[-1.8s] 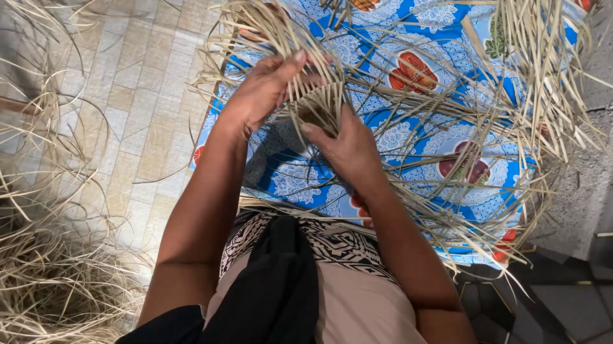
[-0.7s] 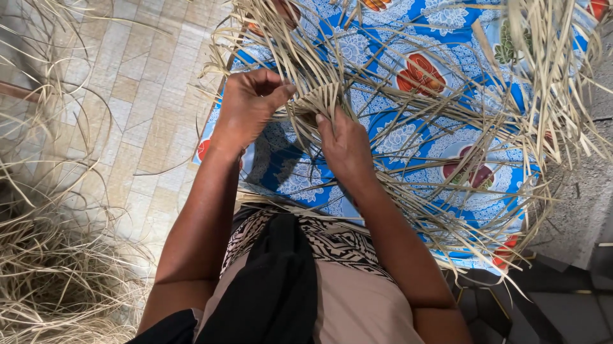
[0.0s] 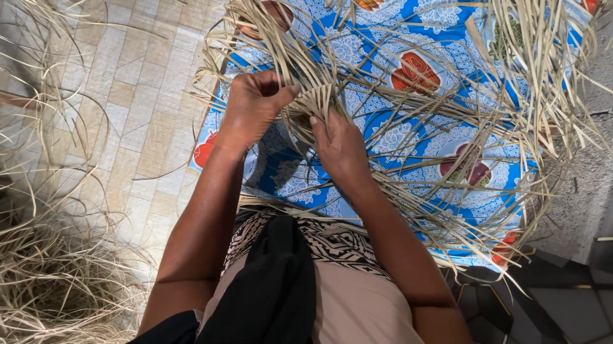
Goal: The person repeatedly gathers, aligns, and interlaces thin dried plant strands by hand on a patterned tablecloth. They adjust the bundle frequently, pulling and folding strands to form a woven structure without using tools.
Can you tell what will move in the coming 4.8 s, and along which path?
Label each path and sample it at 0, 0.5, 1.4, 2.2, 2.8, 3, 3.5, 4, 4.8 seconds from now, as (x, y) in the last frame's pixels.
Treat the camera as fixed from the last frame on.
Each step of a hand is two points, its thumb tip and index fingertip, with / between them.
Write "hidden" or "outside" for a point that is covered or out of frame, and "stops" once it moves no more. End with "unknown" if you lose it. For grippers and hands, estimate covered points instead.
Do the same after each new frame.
partly woven bundle of dried straw strands: (314, 99) (313, 101) (315, 100) (319, 92) (346, 66) (353, 57) (353, 61) (337, 69) (343, 63)
left hand: (300, 90)/(299, 94) (295, 91)/(297, 93) (309, 86)/(311, 85) (320, 49)/(322, 69) (289, 62)/(275, 69) (314, 99)/(305, 102) (317, 32)/(284, 16) outside (309, 44)/(316, 34)
right hand: (315, 114)/(317, 110) (314, 116)/(317, 112) (314, 118)/(318, 115) (311, 134)/(333, 106) (356, 83)/(352, 88) (363, 70)/(362, 69) (370, 70)/(369, 73) (353, 79)/(357, 89) (362, 74)/(352, 81)

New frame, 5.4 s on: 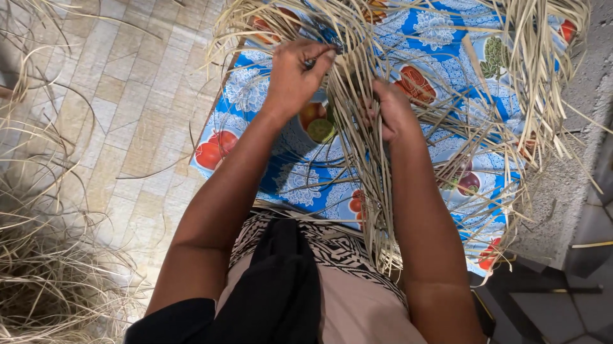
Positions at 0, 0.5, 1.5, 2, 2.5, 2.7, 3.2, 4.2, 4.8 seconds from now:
partly woven bundle of dried straw strands: (352, 67) (344, 69) (345, 65) (344, 65) (342, 64) (328, 68) (322, 71) stops
left hand: (334, 52)/(337, 56) (337, 50)/(342, 55) (330, 56)/(335, 55) (329, 55)/(322, 51) (312, 52)/(313, 60) (302, 47)/(306, 62) (301, 43)/(292, 69) (307, 46)/(302, 54) (313, 55)/(312, 50)
right hand: (372, 82)/(363, 81) (347, 49)/(338, 49) (326, 35)/(326, 41) (332, 30)/(331, 35) (318, 112)/(385, 64) (324, 129)/(350, 99) (328, 129)/(341, 110) stops

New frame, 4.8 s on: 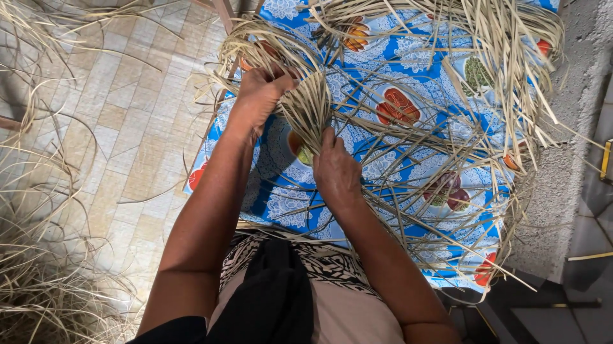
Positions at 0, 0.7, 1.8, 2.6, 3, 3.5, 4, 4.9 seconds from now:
partly woven bundle of dried straw strands: (306, 100) (307, 101) (308, 103) (326, 95) (333, 89) (338, 119) (317, 117) (323, 115)
left hand: (296, 87)/(296, 81) (302, 74)/(293, 84) (300, 70)/(295, 79) (308, 131)/(306, 76) (299, 94)/(305, 89) unknown
right hand: (315, 154)/(328, 130) (315, 154)/(329, 130) (302, 161)/(329, 135) (336, 125)/(335, 124) (305, 139)/(380, 93) (335, 148)/(339, 161) (319, 155)/(320, 143) (323, 140)/(315, 140)

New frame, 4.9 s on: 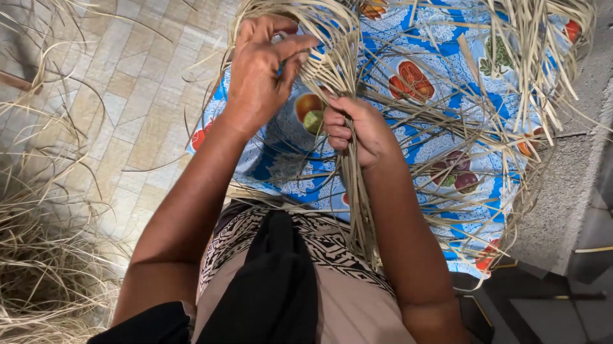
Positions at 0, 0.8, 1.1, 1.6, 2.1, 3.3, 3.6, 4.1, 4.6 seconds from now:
partly woven bundle of dried straw strands: (331, 71) (314, 80) (311, 82) (311, 81) (310, 81) (312, 78) (312, 77) (310, 79) (302, 77)
left hand: (305, 53)/(317, 40) (279, 59)/(280, 59) (279, 66)/(282, 82) (287, 70)/(284, 71) (289, 63)/(285, 69) (314, 48)/(300, 61) (310, 36)/(303, 51) (305, 45)/(291, 46) (295, 45)/(280, 53)
right hand: (330, 100)/(322, 101) (305, 113)/(299, 115) (304, 115)/(303, 115) (304, 115)/(304, 114) (304, 117)/(304, 114) stops

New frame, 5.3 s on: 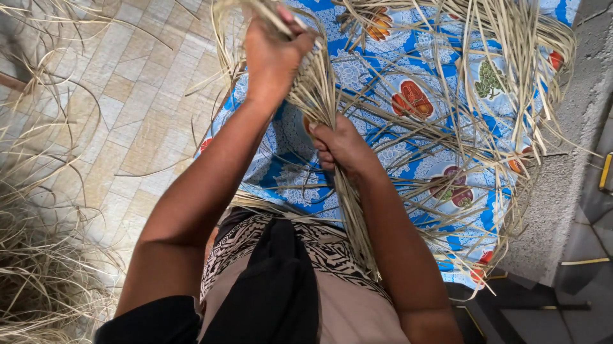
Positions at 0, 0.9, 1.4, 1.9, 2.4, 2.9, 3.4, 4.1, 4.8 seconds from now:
partly woven bundle of dried straw strands: (312, 86) (333, 109) (344, 83) (343, 80) (346, 78) (334, 101) (338, 102) (330, 99) (329, 101)
left hand: (314, 35)/(300, 31) (364, 68)/(369, 64) unknown
right hand: (308, 124)/(310, 126) (317, 140)/(334, 137) (337, 123)/(331, 132) (334, 122)/(326, 124) (315, 118)/(319, 132) (317, 135)/(317, 147) (325, 130)/(315, 133) (313, 134)/(304, 139) (311, 135)/(303, 139)

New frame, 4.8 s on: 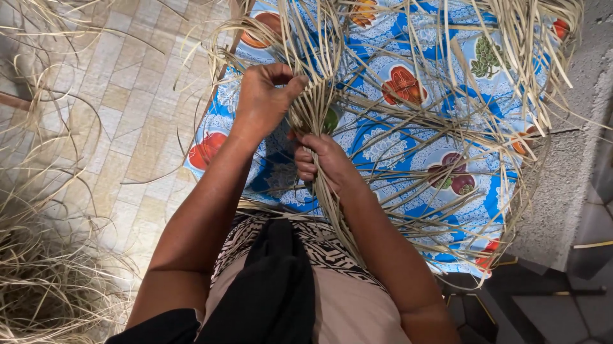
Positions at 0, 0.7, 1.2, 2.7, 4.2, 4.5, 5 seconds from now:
partly woven bundle of dried straw strands: (311, 99) (313, 99) (312, 100) (310, 103) (292, 87) (294, 91) (286, 89)
left hand: (306, 77)/(303, 90) (317, 74)/(310, 91) (316, 71)/(309, 86) (326, 77)/(323, 78) (306, 65)/(287, 59) (307, 77)/(294, 72) (296, 68)/(297, 59)
right hand: (298, 135)/(290, 140) (295, 134)/(288, 141) (295, 133)/(288, 142) (296, 134)/(289, 140) (297, 101)/(284, 129) (316, 71)/(276, 110) (285, 120)/(281, 124)

